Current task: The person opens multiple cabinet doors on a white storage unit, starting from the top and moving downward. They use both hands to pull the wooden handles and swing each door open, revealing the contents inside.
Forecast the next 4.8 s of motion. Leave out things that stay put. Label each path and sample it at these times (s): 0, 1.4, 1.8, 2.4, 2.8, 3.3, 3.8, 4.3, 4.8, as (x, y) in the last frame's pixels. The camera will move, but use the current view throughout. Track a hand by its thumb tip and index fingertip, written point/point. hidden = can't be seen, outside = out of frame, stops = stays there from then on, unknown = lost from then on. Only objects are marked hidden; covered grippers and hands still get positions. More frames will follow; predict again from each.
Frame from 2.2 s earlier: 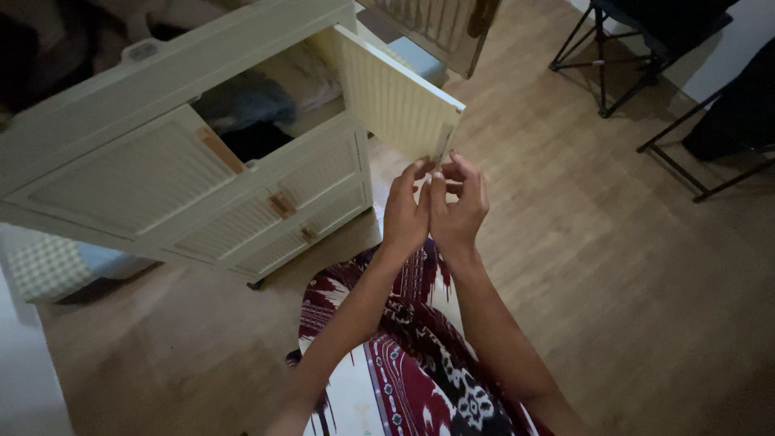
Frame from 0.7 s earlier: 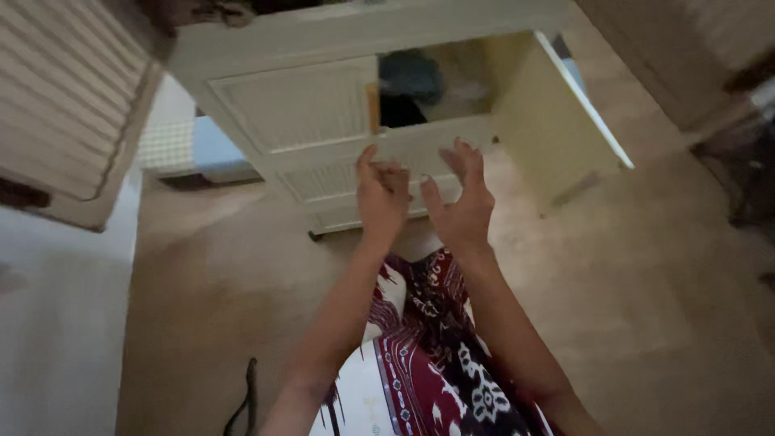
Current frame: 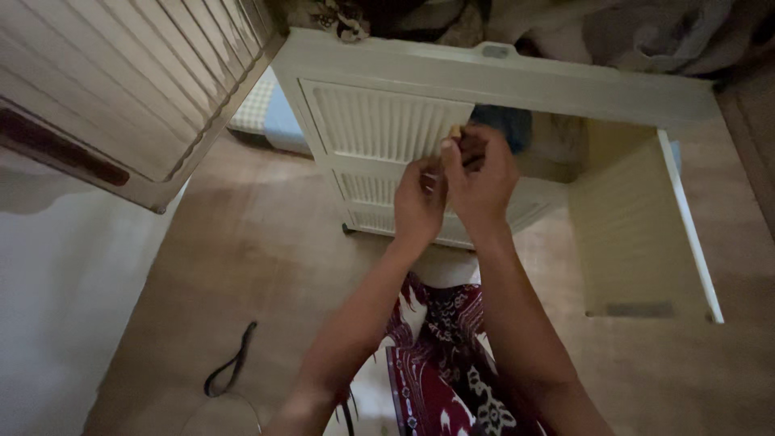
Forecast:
cream ribbed cabinet door: (381, 124) (382, 122) (379, 131) (375, 120) (374, 119) (370, 130) (365, 133) (342, 147) (295, 152)
left hand: (444, 174)/(436, 161) (448, 167)/(436, 157) (451, 159)/(439, 150) (446, 146)/(438, 137) (449, 150)/(438, 139) (438, 171)/(427, 159) (422, 198)/(413, 182) (371, 239)/(357, 223) (290, 265)/(276, 248)
right hand: (448, 140)/(467, 129) (451, 130)/(463, 136) (463, 125)/(465, 120) (459, 117)/(457, 112) (460, 118)/(456, 111) (455, 144)/(446, 142) (440, 166)/(433, 165) (395, 208)/(392, 208) (307, 254)/(304, 248)

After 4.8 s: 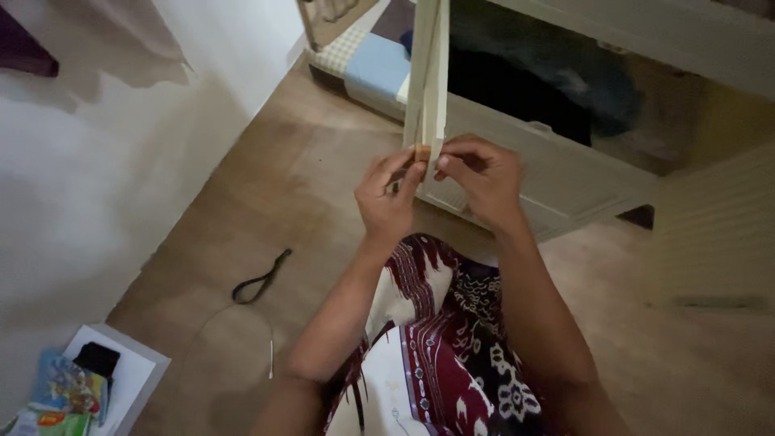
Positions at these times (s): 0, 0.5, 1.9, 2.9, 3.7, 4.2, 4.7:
cream ribbed cabinet door: (432, 79) (400, 90) (390, 92) stops
left hand: (420, 166)/(412, 148) (345, 155)/(338, 145) (356, 164)/(344, 161) (486, 180)/(480, 172) (518, 188)/(517, 169) (513, 181)/(512, 170) (508, 182)/(511, 171)
right hand: (442, 157)/(440, 152) (366, 156)/(368, 147) (365, 158)/(366, 150) (505, 182)/(508, 175) (538, 176)/(547, 168) (532, 160)/(538, 162) (529, 160)/(535, 162)

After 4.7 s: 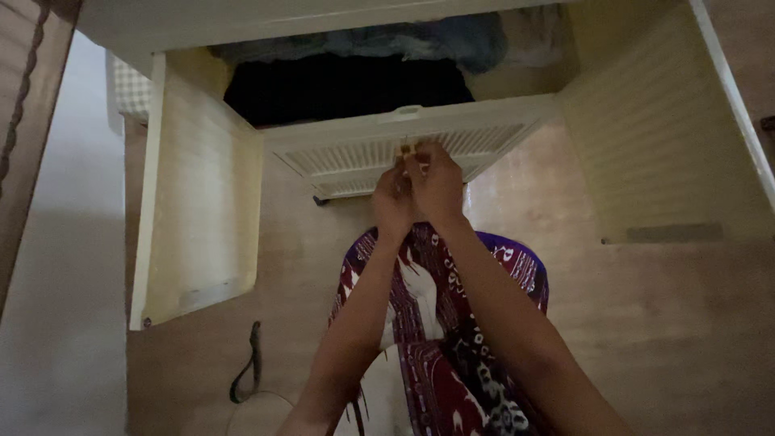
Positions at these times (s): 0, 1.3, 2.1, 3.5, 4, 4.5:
cream ribbed cabinet door: (472, 145) (465, 142) (470, 149) (502, 174) (535, 177) (545, 175)
left hand: (405, 178)/(402, 162) (403, 176)/(398, 163) (399, 183)/(401, 174) (473, 233)/(475, 228) (514, 241)/(514, 236) (543, 235)/(539, 230)
right hand: (409, 156)/(417, 151) (405, 163)/(418, 160) (423, 174)/(427, 179) (497, 237)/(506, 225) (536, 244)/(558, 225) (564, 235)/(574, 234)

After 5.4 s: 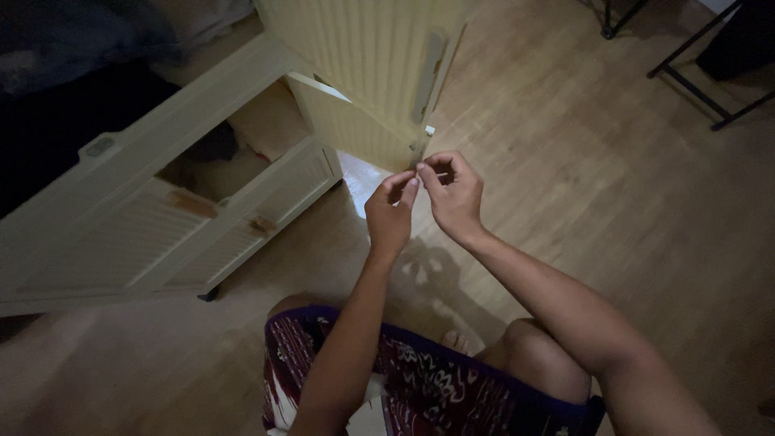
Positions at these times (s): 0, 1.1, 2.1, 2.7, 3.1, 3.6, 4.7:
cream ribbed cabinet door: (357, 127) (378, 130) stops
cream ribbed cabinet door: (127, 242) (127, 242) (127, 242) (146, 251) (145, 251) (148, 266) (128, 340)
left hand: (414, 181)/(412, 171) (372, 200)/(366, 189) (211, 240)/(197, 231) (220, 229)/(216, 231) (221, 236)/(219, 238) (232, 264)/(220, 268) (225, 385)/(207, 383)
right hand: (421, 164)/(427, 164) (394, 199)/(411, 199) (170, 221)/(179, 212) (179, 226)/(192, 211) (192, 230)/(201, 216) (212, 207)/(213, 217) (221, 336)/(209, 336)

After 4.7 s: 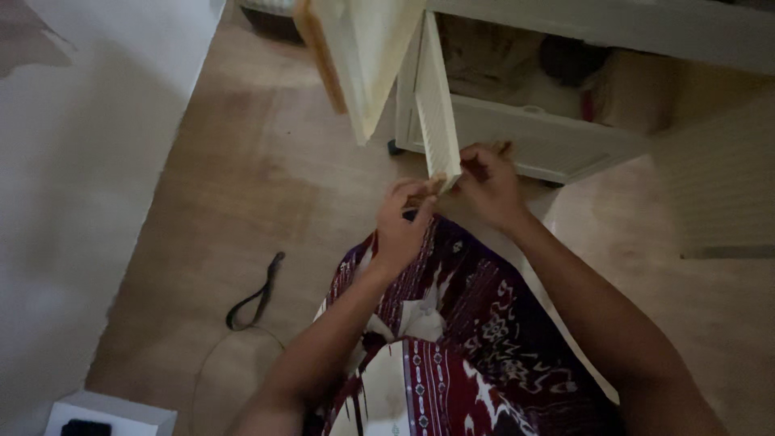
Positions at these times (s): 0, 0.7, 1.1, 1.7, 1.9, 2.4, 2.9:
cream ribbed cabinet door: (436, 107) (365, 141) (345, 139) (338, 135) (348, 126) stops
left hand: (432, 198)/(427, 184) (357, 192)/(344, 175) (338, 182)/(323, 163) (332, 181)/(325, 180) (343, 188)/(337, 191) (460, 205)/(458, 200) (497, 190)/(495, 169)
right hand: (458, 170)/(452, 162) (370, 209)/(363, 170) (353, 225)/(340, 175) (357, 226)/(345, 177) (381, 213)/(374, 188) (489, 181)/(486, 176) (522, 183)/(529, 176)

